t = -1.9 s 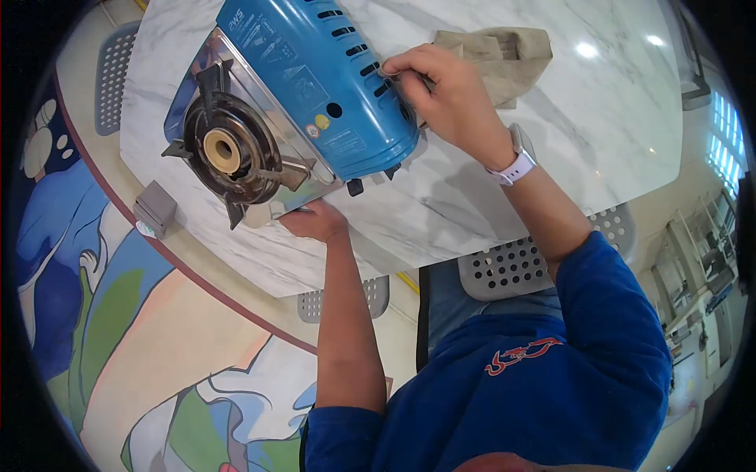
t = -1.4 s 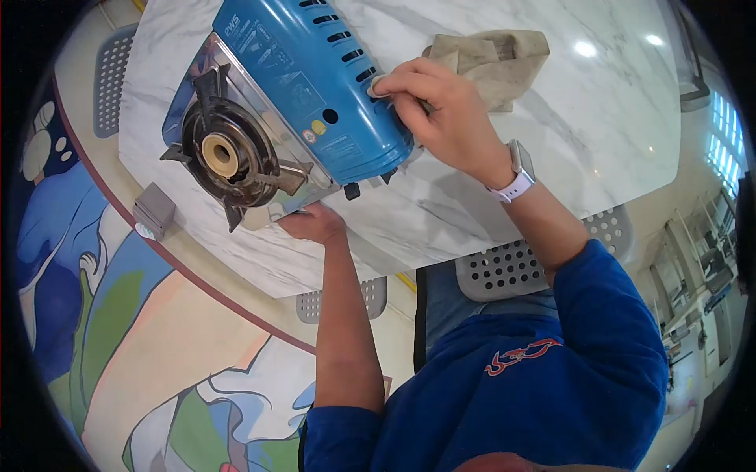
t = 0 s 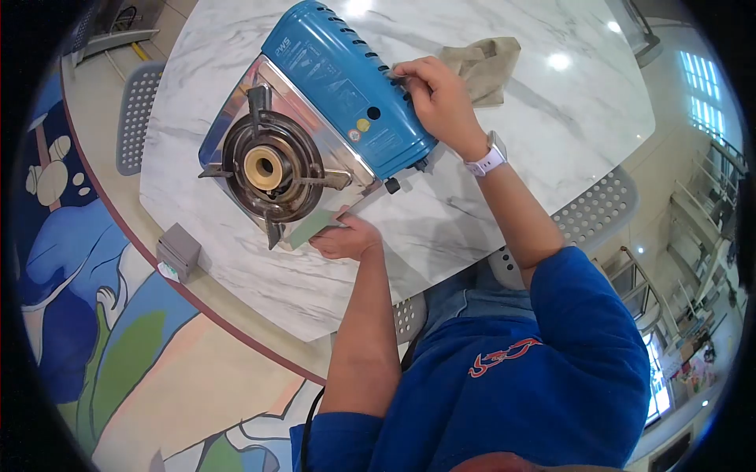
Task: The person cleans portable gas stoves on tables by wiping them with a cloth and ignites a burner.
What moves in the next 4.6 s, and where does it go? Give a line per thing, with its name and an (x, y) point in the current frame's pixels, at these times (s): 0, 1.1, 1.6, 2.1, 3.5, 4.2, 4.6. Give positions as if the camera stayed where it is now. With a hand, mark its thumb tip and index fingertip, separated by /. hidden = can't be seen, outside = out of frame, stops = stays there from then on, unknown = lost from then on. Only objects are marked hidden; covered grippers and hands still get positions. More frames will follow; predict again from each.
right hand: (412, 80)/(396, 75) (416, 81)/(398, 75) (412, 73)/(395, 71) (416, 80)/(399, 75) (401, 63)/(384, 61) stops

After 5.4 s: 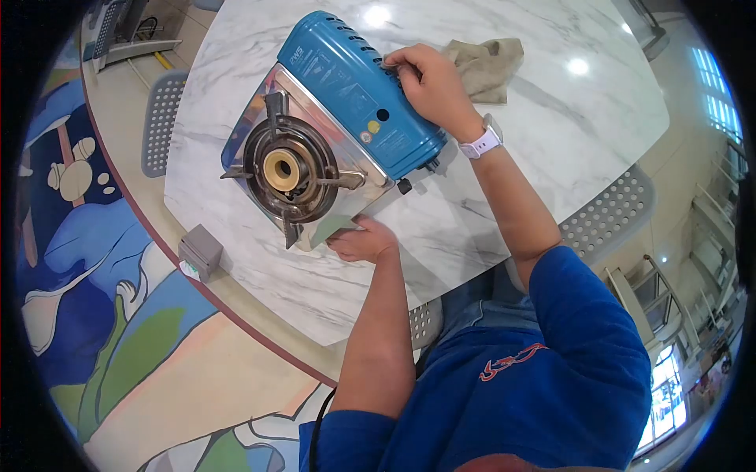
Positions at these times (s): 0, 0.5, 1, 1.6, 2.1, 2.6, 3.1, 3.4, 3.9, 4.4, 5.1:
right hand: (404, 67)/(388, 65) (405, 67)/(388, 67) (410, 64)/(396, 62) (410, 56)/(398, 51) (410, 69)/(398, 66) (410, 56)/(397, 54) (397, 56)/(383, 52) (389, 56)/(374, 52) (391, 56)/(377, 55) (395, 52)/(381, 49) (385, 44)/(374, 40)

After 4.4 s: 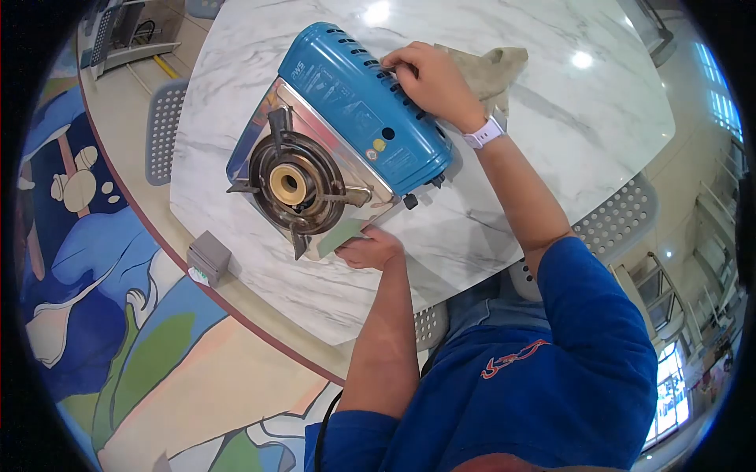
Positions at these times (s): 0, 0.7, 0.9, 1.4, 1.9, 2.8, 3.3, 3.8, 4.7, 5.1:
beige cleaning cloth: (484, 77) (479, 73) (478, 70) (471, 67) (469, 66) (471, 66) (464, 61) (466, 59) (466, 51) (470, 52)
right hand: (399, 66)/(384, 63) (389, 56)/(377, 51) (384, 60)/(371, 56) (384, 59)/(370, 58) (384, 52)/(369, 53) (392, 52)/(381, 51) (378, 49)/(363, 48) (374, 45)/(359, 45) (365, 42)/(351, 42) (373, 41)/(361, 44)

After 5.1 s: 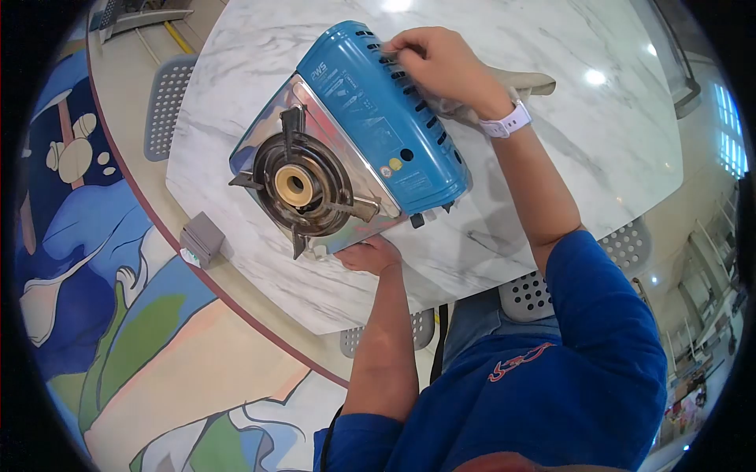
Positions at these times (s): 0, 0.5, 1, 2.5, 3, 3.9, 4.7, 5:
beige cleaning cloth: (506, 83) (453, 92) (471, 99) (500, 81) (499, 79) (508, 85) (502, 89) (504, 91)
right hand: (406, 53)/(391, 52) (435, 41)/(422, 37) (452, 71)/(461, 61) (388, 44)/(374, 43) (387, 46)/(371, 44) (381, 35)/(366, 36) (397, 45)/(387, 41) (388, 29)/(373, 23)

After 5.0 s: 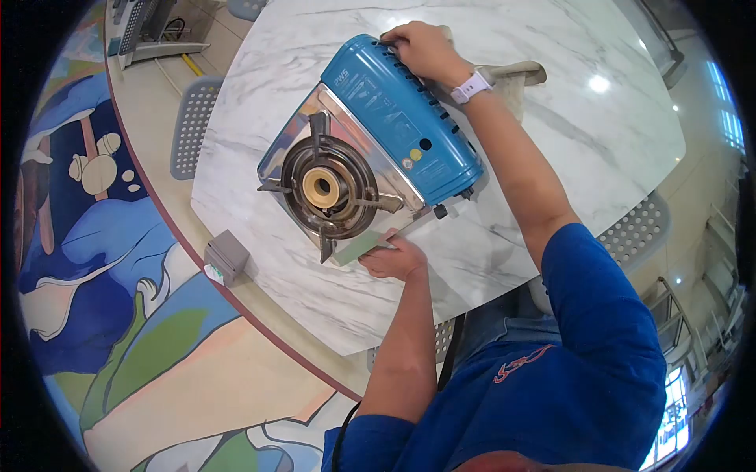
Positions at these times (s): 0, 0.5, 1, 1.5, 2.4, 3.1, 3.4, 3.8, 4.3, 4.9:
beige cleaning cloth: (504, 84) (500, 82) (477, 96) (442, 170) (433, 178) (435, 173) (410, 183) (441, 185) (459, 185) (452, 185)
right hand: (397, 40)/(384, 37) (396, 47)/(382, 43) (497, 63)/(489, 39) (381, 214)/(376, 200) (376, 210)/(370, 204) (375, 210)/(381, 201) (389, 203)/(398, 188) (403, 238)/(402, 214) (377, 219)/(385, 213) (386, 211)/(384, 204)

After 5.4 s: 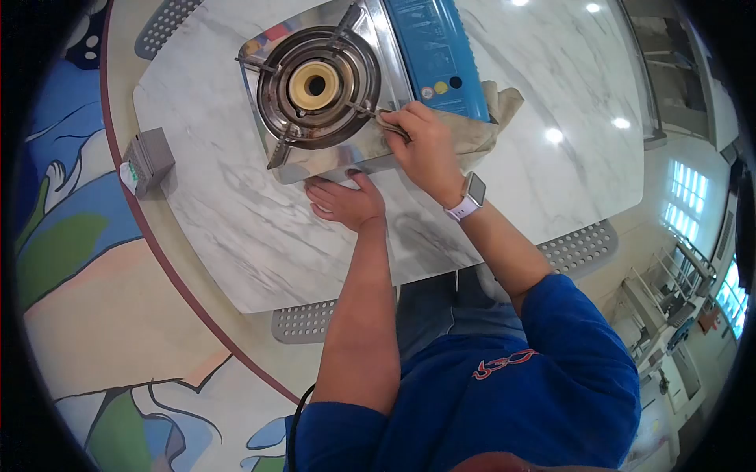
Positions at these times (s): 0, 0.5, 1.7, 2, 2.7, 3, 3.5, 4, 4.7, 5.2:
blue and steel portable gas stove: (360, 74) (360, 74) (366, 81) (368, 83) (378, 81) (378, 81) (385, 79) (388, 79) (363, 94) (339, 101)
beige cleaning cloth: (475, 127) (491, 125) (495, 142) (494, 136) (485, 156) (494, 144) (486, 168) (484, 167) (529, 159) (434, 22)
left hand: (353, 171)/(310, 177) (350, 171)/(304, 180) (276, 159)/(268, 158) (285, 161)/(279, 157) (285, 162)/(274, 163) (327, 143)/(313, 134) (403, 125)/(398, 122) (404, 122)/(405, 125) (284, 192)/(257, 192) (310, 182)/(281, 169)
right hand: (390, 133)/(386, 120) (416, 142)/(411, 127) (393, 131)/(394, 122) (399, 131)/(401, 119) (477, 136)/(483, 130) (463, 160)/(474, 171) (478, 143)/(476, 140) (477, 145)/(488, 137) (552, 155)/(554, 123) (374, 17)/(357, 9)

